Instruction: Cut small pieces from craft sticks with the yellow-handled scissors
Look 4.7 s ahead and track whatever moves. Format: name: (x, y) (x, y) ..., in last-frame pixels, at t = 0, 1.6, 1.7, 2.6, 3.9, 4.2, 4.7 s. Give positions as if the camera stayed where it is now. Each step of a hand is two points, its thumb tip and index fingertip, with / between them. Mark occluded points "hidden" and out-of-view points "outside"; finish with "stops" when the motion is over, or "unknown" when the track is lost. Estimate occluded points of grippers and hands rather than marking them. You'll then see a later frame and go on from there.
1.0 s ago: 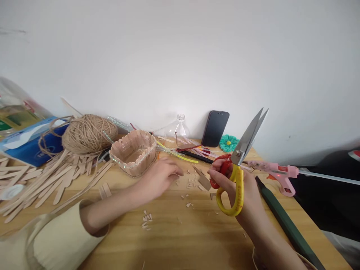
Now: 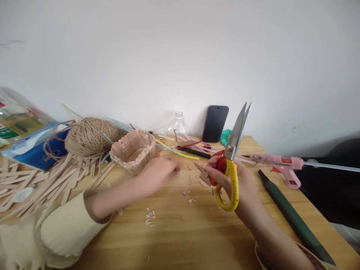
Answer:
yellow and red handled scissors: (229, 159) (227, 158) (228, 158) (231, 157) (207, 174) (210, 171) (208, 173)
tiny craft stick piece: hidden hidden hidden hidden (182, 183) (182, 175) (183, 182)
right hand: (203, 166)/(210, 166) (202, 164)/(209, 167) (203, 163)/(209, 166) (206, 163)/(212, 164) (182, 186)/(190, 185) (184, 185)/(193, 184) (183, 184)/(191, 183)

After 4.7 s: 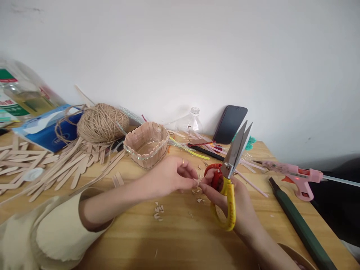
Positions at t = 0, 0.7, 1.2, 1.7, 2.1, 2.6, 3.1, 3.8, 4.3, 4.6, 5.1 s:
yellow and red handled scissors: (227, 176) (225, 176) (224, 176) (232, 175) (213, 180) (210, 187) (209, 187) (212, 188) stops
tiny craft stick piece: (199, 182) (199, 181) (198, 181) (202, 182) (197, 164) (199, 158) (198, 162) (198, 162) (193, 151) (196, 158) (197, 163)
left hand: (197, 186)/(197, 182) (200, 180)/(199, 181) (200, 184)/(197, 185) (202, 183)/(200, 186) (198, 164)/(196, 163) (198, 160)/(194, 165) (198, 163)/(196, 171) (200, 165)/(197, 173) (193, 153)/(193, 158) (196, 160)/(193, 166) (198, 165)/(194, 167)
right hand: (199, 184)/(206, 184) (198, 184)/(203, 183) (199, 184)/(205, 184) (201, 183)/(208, 184) (198, 191)/(199, 189) (196, 200)/(192, 192) (192, 198)/(192, 192) (191, 195)/(196, 200) (201, 199)/(205, 203) (201, 199)/(200, 201) (196, 204)/(191, 195)

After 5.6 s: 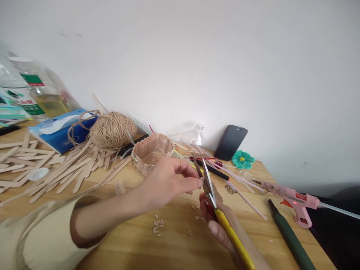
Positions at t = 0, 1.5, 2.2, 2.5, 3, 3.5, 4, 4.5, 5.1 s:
yellow and red handled scissors: (215, 207) (218, 200) (214, 206) stops
tiny craft stick piece: (202, 180) (195, 171) (197, 176) (196, 176) (196, 171) (197, 173) (196, 174) stops
left hand: (202, 183)/(199, 184) (197, 171)/(194, 173) (196, 178)/(193, 179) (196, 178)/(193, 179) (197, 170)/(194, 172) (198, 173)/(195, 174) (198, 174)/(195, 176) (199, 175)/(197, 176) (201, 177)/(199, 177)
right hand: (208, 224)/(204, 219) (209, 212)/(217, 227) (207, 221)/(208, 222) (208, 223)/(209, 224) (202, 221)/(208, 224) (209, 220)/(200, 217) (203, 219)/(205, 219) (197, 215)/(207, 219) (196, 211)/(206, 217)

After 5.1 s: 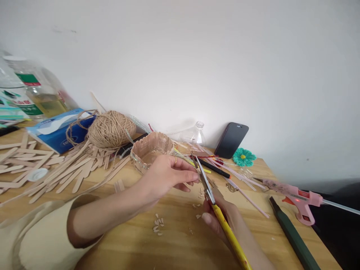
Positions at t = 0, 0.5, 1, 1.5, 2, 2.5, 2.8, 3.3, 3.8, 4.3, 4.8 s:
tiny craft stick piece: (199, 175) (199, 173) (198, 174) (194, 175) (195, 173) (194, 173) (193, 173) (196, 172) (196, 172) (195, 172) (192, 171)
left hand: (201, 175)/(200, 176) (201, 174)/(199, 175) (199, 174)/(197, 176) (195, 175)/(194, 177) (196, 172)/(195, 175) (195, 173)/(195, 174) (194, 173)/(193, 174) (197, 171)/(195, 174) (197, 172)/(196, 174) (196, 172)/(195, 175) (195, 169)/(192, 172)
right hand: (196, 210)/(207, 216) (196, 210)/(207, 217) (204, 215)/(203, 218) (203, 216)/(205, 217) (202, 214)/(205, 217) (201, 211)/(206, 217) (198, 211)/(204, 217) (202, 214)/(201, 217) (199, 213)/(200, 214) (198, 212)/(202, 217) (194, 214)/(203, 218)

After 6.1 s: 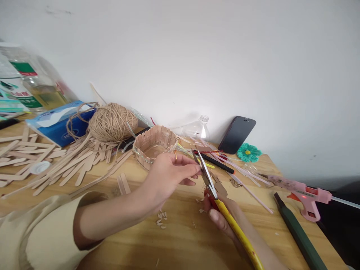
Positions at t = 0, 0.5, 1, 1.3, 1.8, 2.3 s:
yellow and red handled scissors: (216, 199) (216, 200) (217, 200) (217, 201) (218, 199) (222, 192)
tiny craft stick piece: (201, 168) (201, 169) (201, 167) (201, 168) (203, 169) (194, 182)
left hand: (204, 166)/(200, 169) (203, 168)/(201, 170) (202, 166)/(202, 170) (203, 166)/(202, 171) (206, 167)/(203, 172) (196, 183)/(193, 186)
right hand: (205, 209)/(207, 213) (205, 208)/(211, 217) (207, 207)/(216, 219) (206, 207)/(215, 219) (206, 203)/(217, 224) (217, 197)/(220, 222)

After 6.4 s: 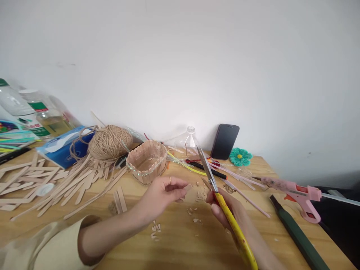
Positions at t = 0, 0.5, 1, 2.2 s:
yellow and red handled scissors: (216, 192) (208, 203) hidden (203, 212)
short flat craft stick segment: (188, 187) (183, 181) (183, 179) (185, 182)
left hand: (191, 191)/(191, 188) (186, 184)/(185, 180) (184, 184)/(182, 182) (185, 187)/(185, 193)
right hand: (203, 204)/(210, 207) (201, 222)/(195, 205) unknown

